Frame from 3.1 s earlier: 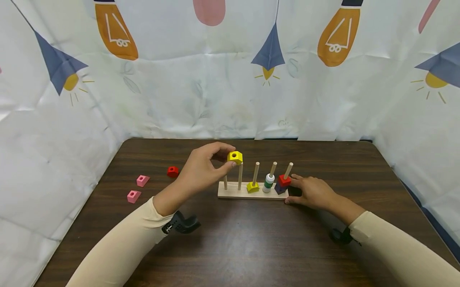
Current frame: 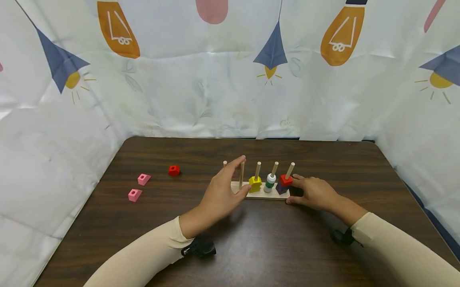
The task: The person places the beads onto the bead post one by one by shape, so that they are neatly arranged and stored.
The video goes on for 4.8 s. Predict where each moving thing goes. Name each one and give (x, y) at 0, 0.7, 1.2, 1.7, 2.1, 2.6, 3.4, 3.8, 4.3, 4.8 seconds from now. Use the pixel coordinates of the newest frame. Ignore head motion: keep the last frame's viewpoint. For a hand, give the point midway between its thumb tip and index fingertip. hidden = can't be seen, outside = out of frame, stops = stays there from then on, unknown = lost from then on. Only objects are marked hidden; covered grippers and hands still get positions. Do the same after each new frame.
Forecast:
red wooden bead: (174, 170) (174, 170) (175, 170) (176, 170) (191, 165) (208, 162) (237, 157) (249, 157) (260, 158) (258, 167)
left hand: (241, 174) (189, 170) (169, 168) (168, 168) (183, 165) (201, 162) (231, 157) (242, 158) (254, 159) (252, 165)

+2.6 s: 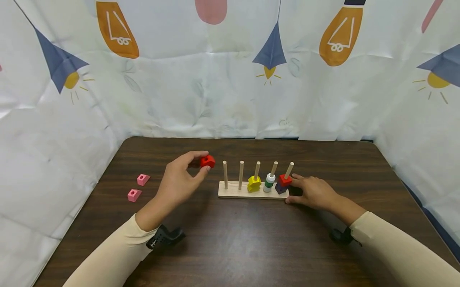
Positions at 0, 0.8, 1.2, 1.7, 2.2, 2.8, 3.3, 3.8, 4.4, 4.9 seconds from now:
red wooden bead: (208, 162) (236, 156) (248, 157) (259, 158) (257, 167) (256, 176) stops
left hand: (201, 162) (230, 157) (242, 158) (253, 159) (251, 165) (246, 166) (240, 170) (222, 178) (167, 176) (139, 176)

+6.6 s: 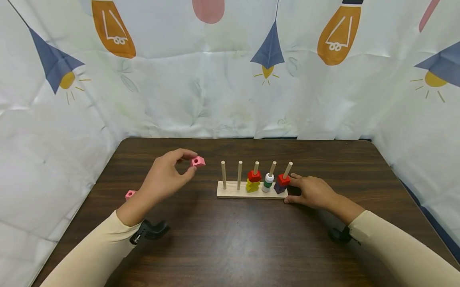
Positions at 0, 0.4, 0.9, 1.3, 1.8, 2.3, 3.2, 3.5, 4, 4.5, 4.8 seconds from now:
pink wooden bead: (198, 162) (215, 159) (232, 160) (241, 160) (240, 170) (239, 181) (238, 187) stops
left hand: (186, 163) (205, 161) (222, 162) (232, 164) (231, 170) (230, 182) (213, 186) (191, 184) (153, 185) (136, 193) (130, 195)

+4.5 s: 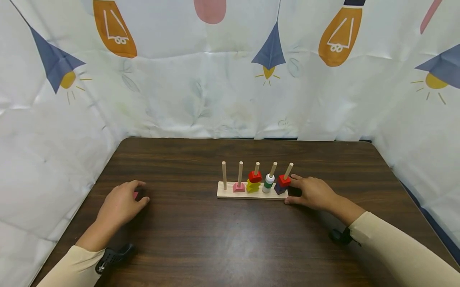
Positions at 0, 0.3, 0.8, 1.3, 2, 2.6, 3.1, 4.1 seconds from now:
pink wooden bead: (135, 195) (133, 196) (131, 198) (157, 195) (194, 181) (220, 159) (240, 161) (240, 180)
left hand: (137, 193) (130, 195) (124, 198) (151, 198) (182, 182) (207, 161) (228, 162) (229, 174)

